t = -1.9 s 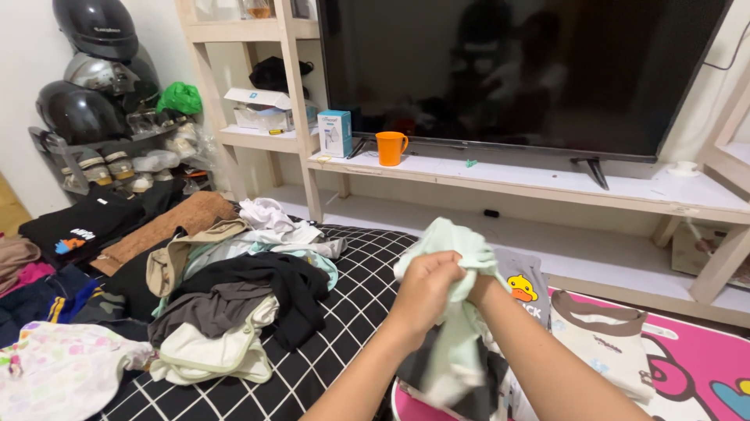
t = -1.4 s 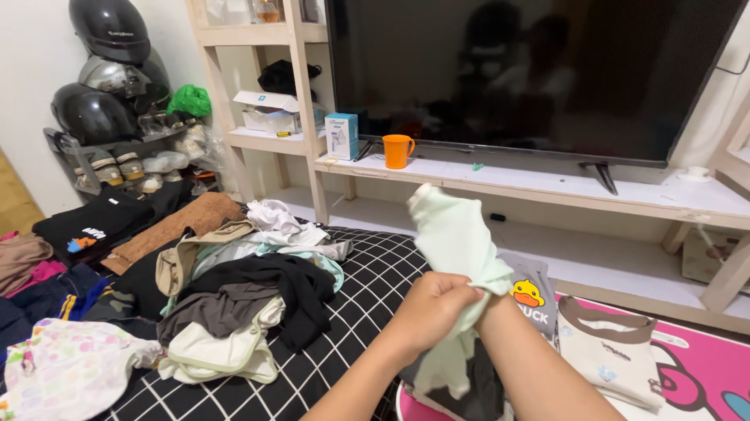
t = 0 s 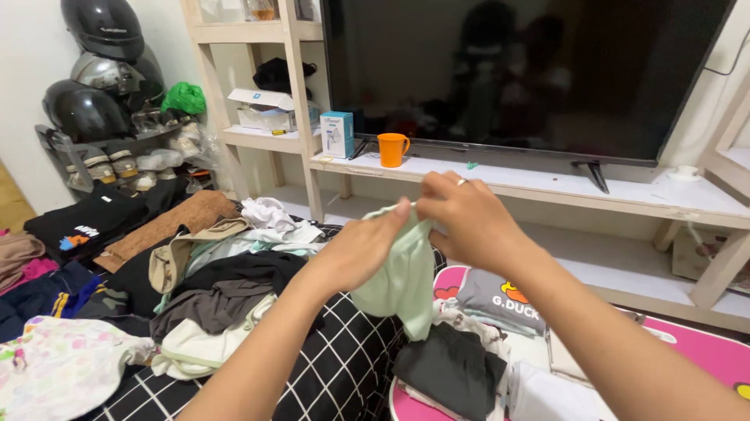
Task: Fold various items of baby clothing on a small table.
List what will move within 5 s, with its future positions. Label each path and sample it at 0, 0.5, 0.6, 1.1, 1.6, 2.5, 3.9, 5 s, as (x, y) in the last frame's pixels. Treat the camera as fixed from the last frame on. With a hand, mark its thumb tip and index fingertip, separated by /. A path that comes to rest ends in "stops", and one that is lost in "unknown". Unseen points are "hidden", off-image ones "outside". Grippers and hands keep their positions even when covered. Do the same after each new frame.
mint green baby pants: (400, 271) (393, 245) (392, 244) (386, 231) (385, 257) (446, 271) (624, 258) (642, 356)
left hand: (398, 204)/(403, 214) (358, 225)/(347, 216) (354, 216)/(344, 204) (348, 186)/(320, 179) (347, 153)/(353, 165) (460, 167)/(470, 159) (575, 265)/(567, 265) (520, 345)/(521, 347)
right hand: (438, 233)/(423, 214) (420, 199)/(431, 190) (420, 196)/(428, 189) (438, 172)/(426, 172) (430, 146)/(416, 129) (476, 154)/(481, 134) (625, 162)/(635, 164) outside

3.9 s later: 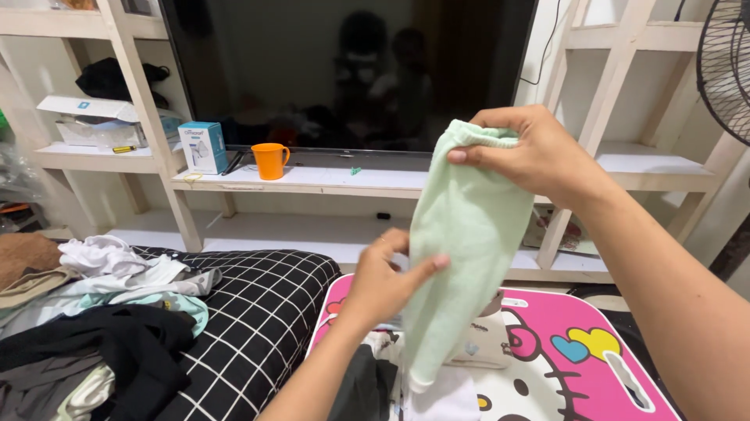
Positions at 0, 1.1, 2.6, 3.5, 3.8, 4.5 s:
mint green baby pants: (465, 240) (497, 317) (503, 377) (493, 374) (531, 384) (522, 381)
left hand: (432, 252)/(428, 253) (405, 333)/(408, 333) (399, 347)/(400, 346) (414, 363)/(409, 333) (464, 351)/(451, 304) (467, 377)/(463, 352)
right hand: (451, 157)/(461, 157) (580, 255)/(576, 265) (425, 390)/(422, 372) (574, 318)/(577, 308) (468, 333)/(457, 332) (479, 362)/(493, 340)

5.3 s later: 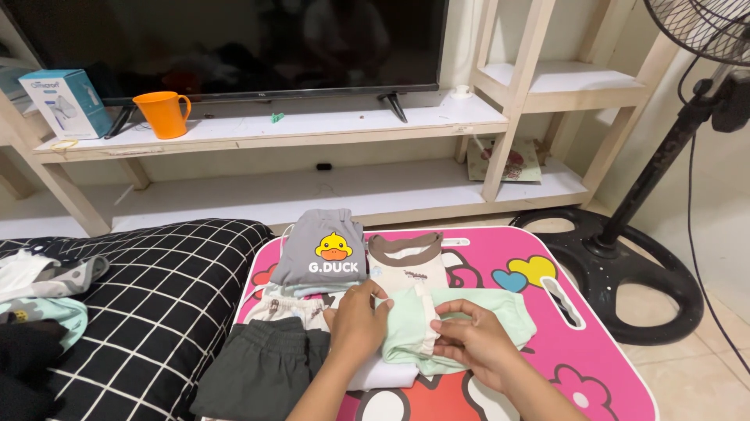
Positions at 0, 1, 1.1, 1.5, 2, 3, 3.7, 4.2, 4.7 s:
mint green baby pants: (457, 323) (451, 320) (451, 320) (480, 325) (496, 318) (361, 245) (333, 237) (336, 245) (350, 242)
left hand: (391, 306)/(382, 301) (405, 329)/(385, 294) (394, 322)/(379, 294) (442, 310)/(453, 286) (511, 375)/(485, 314) (343, 214)/(349, 223) (311, 205)/(309, 193) (312, 219)/(304, 202) (27, 310)/outside
right hand: (434, 323)/(437, 312) (424, 338)/(419, 313) (427, 339)/(424, 310) (453, 309)/(454, 312) (516, 308)/(524, 307) (359, 217)/(361, 222) (327, 193)/(329, 179) (337, 211)/(337, 213) (141, 280)/(145, 276)

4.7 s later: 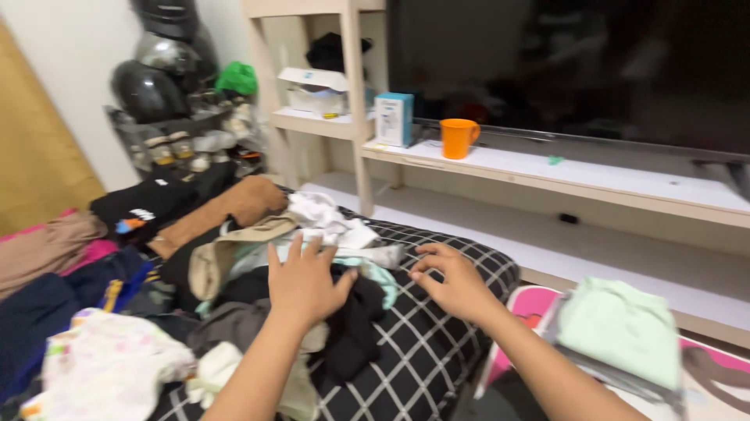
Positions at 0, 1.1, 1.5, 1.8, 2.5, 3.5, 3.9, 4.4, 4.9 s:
grey animal-print baby shirt: (371, 255) (449, 193) (560, 281) (616, 314) (615, 363) (618, 369) (633, 383) (654, 350) (659, 374)
left hand: (353, 268)/(334, 238) (375, 247)/(356, 196) (513, 231)/(513, 217) (583, 218)/(579, 249) (649, 276)/(667, 265) (602, 280)/(614, 266) (623, 323)/(612, 297) (555, 288)/(545, 284) (571, 244)/(595, 250)
right hand: (417, 276)/(417, 272) (566, 62)/(565, 43) outside outside outside/(739, 265) outside outside outside outside

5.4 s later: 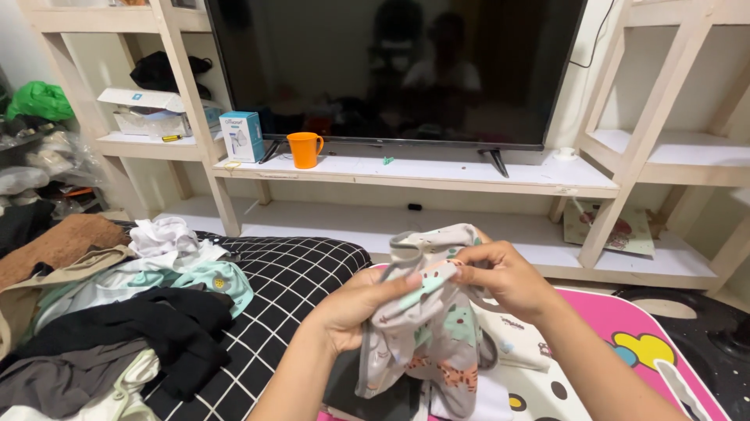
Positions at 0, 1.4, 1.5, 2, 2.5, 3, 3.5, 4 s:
grey animal-print baby shirt: (424, 318) (418, 320) (420, 323) (421, 331) (415, 321) (436, 341) (444, 349) (439, 357)
left hand: (408, 270)/(425, 280) (366, 256)/(411, 266) (369, 257)/(425, 268) (386, 283)/(398, 298) (326, 268)/(374, 265) (396, 285)/(423, 294) (424, 308)/(437, 310) (433, 332)/(422, 293)
right hand: (454, 275)/(447, 276) (451, 272)/(434, 291) (454, 267)/(438, 294) (465, 276)/(453, 278) (475, 254)/(475, 230) (461, 267)/(473, 268) (461, 316)/(446, 296) (467, 302)/(455, 300)

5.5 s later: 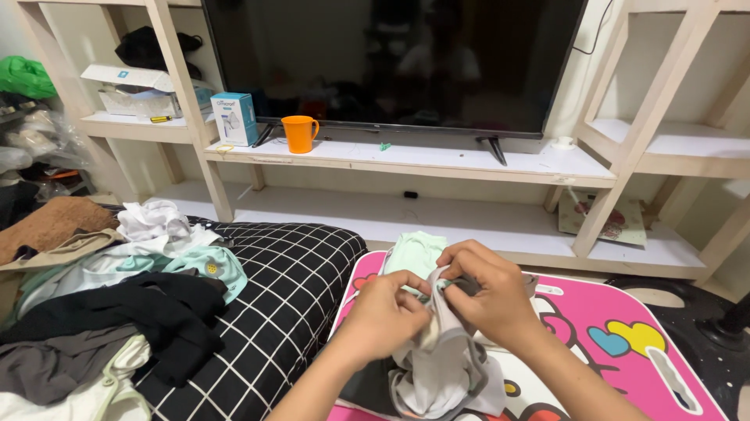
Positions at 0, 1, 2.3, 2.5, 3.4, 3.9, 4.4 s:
grey animal-print baby shirt: (443, 351) (443, 335) (456, 240) (459, 254) (381, 225) (317, 246) (322, 221)
left hand: (427, 316)/(428, 300) (419, 276)/(416, 274) (415, 189)/(424, 158) (475, 179)/(447, 162) (408, 136)/(402, 140) (304, 123)/(311, 131) (309, 116)/(318, 122)
right hand: (452, 284)/(455, 279) (460, 261)/(473, 255) (539, 164)/(541, 151) (517, 162)/(521, 149) (417, 305)/(432, 271) (386, 334)/(383, 349) (384, 310)/(380, 300)

